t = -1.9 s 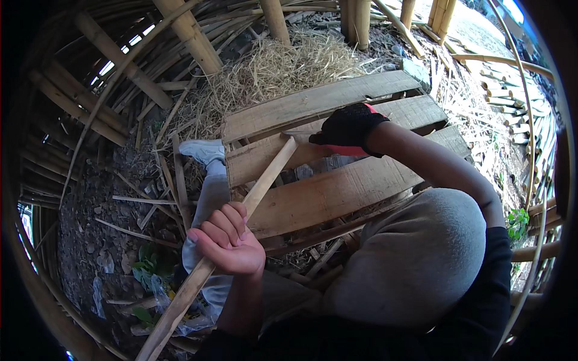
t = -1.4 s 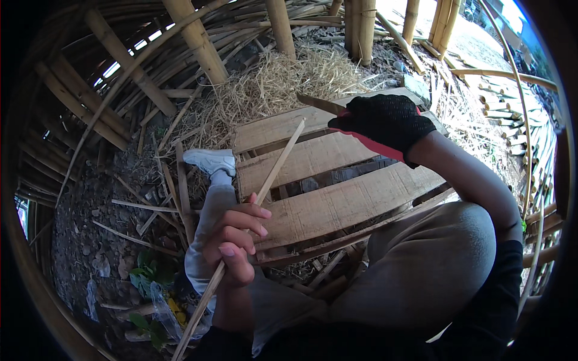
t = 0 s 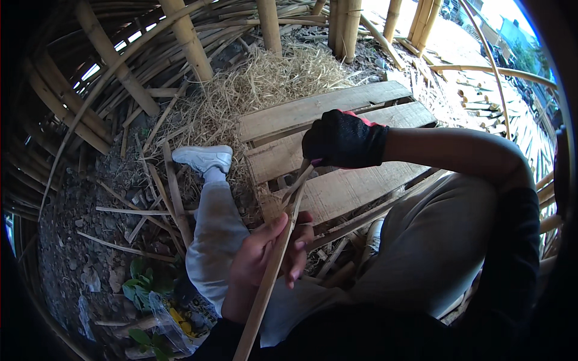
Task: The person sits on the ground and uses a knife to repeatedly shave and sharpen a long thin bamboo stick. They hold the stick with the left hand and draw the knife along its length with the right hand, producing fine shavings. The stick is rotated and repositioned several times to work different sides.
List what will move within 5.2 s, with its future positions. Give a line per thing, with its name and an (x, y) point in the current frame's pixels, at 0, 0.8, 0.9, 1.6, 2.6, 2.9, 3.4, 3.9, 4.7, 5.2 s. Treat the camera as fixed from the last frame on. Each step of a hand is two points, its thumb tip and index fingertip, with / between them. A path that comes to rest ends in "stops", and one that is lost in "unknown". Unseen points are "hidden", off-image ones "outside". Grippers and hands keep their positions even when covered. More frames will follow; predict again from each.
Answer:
long thin bamboo stick: (275, 255) (253, 232) (252, 230) (255, 233) (256, 235) (257, 236) (259, 237) (268, 234) (272, 236) (273, 236)
knife with pink handle: (307, 171) (311, 121) (300, 132) (273, 185) (287, 164) (296, 135) (307, 120) (329, 105) (300, 116) (303, 117)
left hand: (276, 213)/(307, 218) (248, 202)/(268, 199) (247, 206)/(265, 201) (248, 213)/(265, 215) (249, 220)/(261, 223) (249, 223)/(263, 228) (254, 220)/(268, 227) (258, 217)/(280, 228) (263, 221)/(286, 233) (261, 223)/(286, 236)
right hand: (317, 160)/(319, 149) (319, 131)/(318, 126) (309, 144)/(307, 136) (298, 182)/(285, 175) (297, 171)/(297, 167) (306, 152)/(299, 149) (308, 129)/(315, 122) (325, 114)/(338, 111) (307, 128)/(300, 121) (311, 126)/(315, 121)

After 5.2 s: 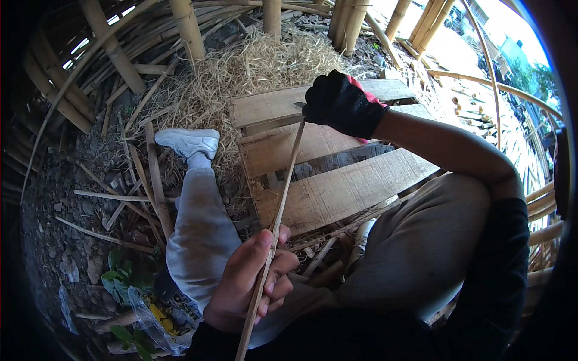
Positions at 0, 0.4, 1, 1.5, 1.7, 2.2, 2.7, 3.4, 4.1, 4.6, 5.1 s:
long thin bamboo stick: (273, 242) (275, 240) (273, 243) (253, 242) stops
knife with pink handle: (303, 106) (305, 107) (330, 119) (332, 118) (332, 118) (332, 118) (332, 118) (328, 120) stops
left hand: (259, 227)/(287, 241) (261, 228)/(287, 242) (261, 238)/(284, 249) (235, 231)/(263, 239) (238, 232)/(267, 239) stops
right hand: (313, 116)/(317, 111) (319, 114)/(325, 112) (334, 107)/(325, 108) (335, 90)/(322, 85) (334, 31)/(322, 30) (333, 61)/(327, 66) (347, 116)/(364, 112) (357, 142)/(371, 135) (341, 155)/(345, 148) (341, 160)/(339, 154) (329, 120)/(336, 107)

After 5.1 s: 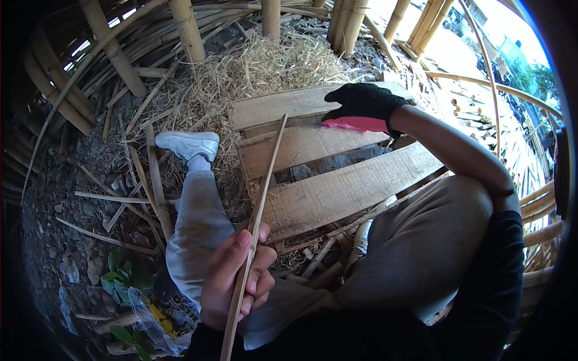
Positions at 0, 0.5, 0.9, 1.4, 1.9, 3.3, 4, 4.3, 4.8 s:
long thin bamboo stick: (254, 239) (248, 236) (229, 235) (230, 235) (229, 235) (232, 237) (234, 235) stops
knife with pink handle: (325, 123) (328, 126) (310, 175) (313, 178) (289, 201) (299, 200) (317, 176) (325, 176) (332, 154)
left hand: (237, 229)/(262, 237) (228, 221)/(254, 229) (214, 223)/(237, 222) (214, 222)/(238, 222) (214, 221)/(236, 222) (215, 224)/(239, 223) (218, 224)/(241, 224) (221, 221)/(244, 220) (223, 222)/(247, 223)
right hand: (327, 123)/(334, 110) (339, 131)/(339, 120) (323, 171)/(313, 166) (323, 171)/(316, 168) (317, 193)/(295, 189) (343, 184)/(305, 189) (346, 179)/(330, 173) (358, 170)/(332, 170) (364, 155)/(338, 147)

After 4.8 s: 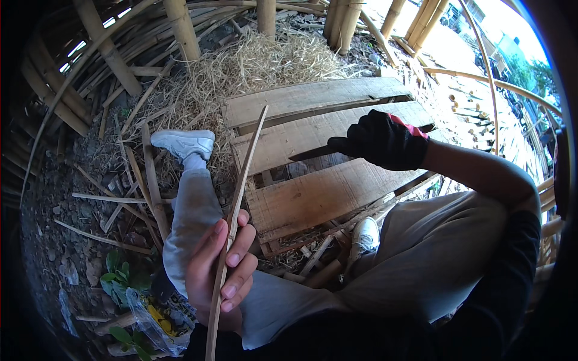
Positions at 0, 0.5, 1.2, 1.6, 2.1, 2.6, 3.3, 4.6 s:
long thin bamboo stick: (231, 235) (234, 236) (235, 238) (238, 237) (242, 236) (245, 237) (252, 242) (245, 242)
knife with pink handle: (327, 150) (312, 141) (346, 96) (357, 81) (265, 194) (276, 157) (290, 135) (311, 109)
left hand: (216, 221)/(239, 222) (218, 220)/(243, 220) (229, 208)/(256, 211) (231, 208)/(255, 213) (237, 213)/(256, 222) (239, 214)/(254, 225) (246, 221)/(261, 234) (240, 212)/(261, 222)
right hand: (360, 151)/(333, 143) (347, 136)/(316, 127) (371, 115)/(349, 92) (368, 92)/(358, 81) (286, 203)/(276, 191) (284, 169)/(287, 161) (294, 155)/(302, 150) (314, 108)/(327, 107)

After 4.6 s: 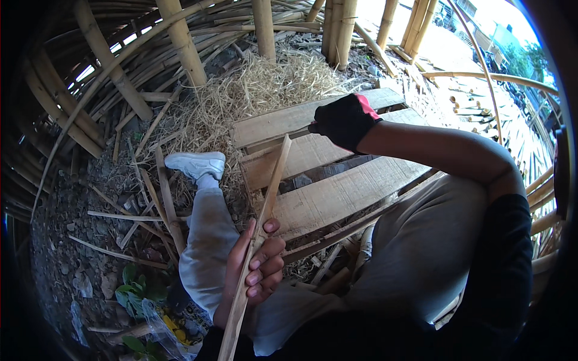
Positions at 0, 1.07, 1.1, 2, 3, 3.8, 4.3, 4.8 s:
long thin bamboo stick: (255, 245) (256, 246) (255, 246) (255, 246) (260, 244) (263, 238) (271, 239) (265, 238)
knife with pink handle: (311, 126) (271, 174) (273, 179) (285, 189) (300, 149) (288, 185) (296, 182) (293, 172)
left hand: (250, 220)/(268, 228) (248, 321)/(259, 302) (245, 321)/(259, 302) (225, 310)/(257, 309) (229, 310)/(257, 309) (254, 333)/(270, 291) (261, 313)/(272, 293) (243, 299)/(264, 291)
right hand: (313, 125)/(325, 124) (276, 185)/(272, 171) (281, 191)/(277, 177) (297, 186)/(302, 177) (303, 160)/(313, 157) (292, 193)/(292, 185) (307, 186)/(298, 181) (301, 181)/(307, 173)

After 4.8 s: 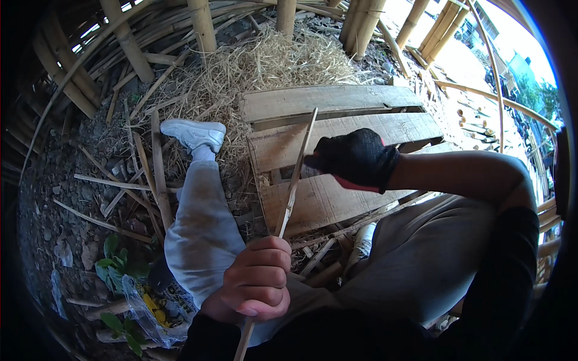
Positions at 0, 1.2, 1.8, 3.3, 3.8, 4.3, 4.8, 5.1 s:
long thin bamboo stick: (279, 232) (285, 231) (266, 230) (264, 232) stops
knife with pink handle: (307, 157) (325, 126) (294, 182) (314, 130) (335, 111) (285, 182) (309, 129) (321, 122)
left hand: (255, 308)/(269, 291) (254, 311)/(266, 294) (219, 311)/(254, 300) (212, 305)/(249, 304) (223, 293)/(254, 297) (210, 298)/(252, 303) (210, 301)/(251, 304) (205, 298)/(249, 302)
right hand: (315, 167)/(322, 160) (330, 134)/(340, 134) (304, 193)/(294, 183) (319, 140)/(326, 139) (337, 111)/(349, 117) (299, 185)/(292, 178) (313, 145)/(305, 140) (320, 140)/(318, 138)

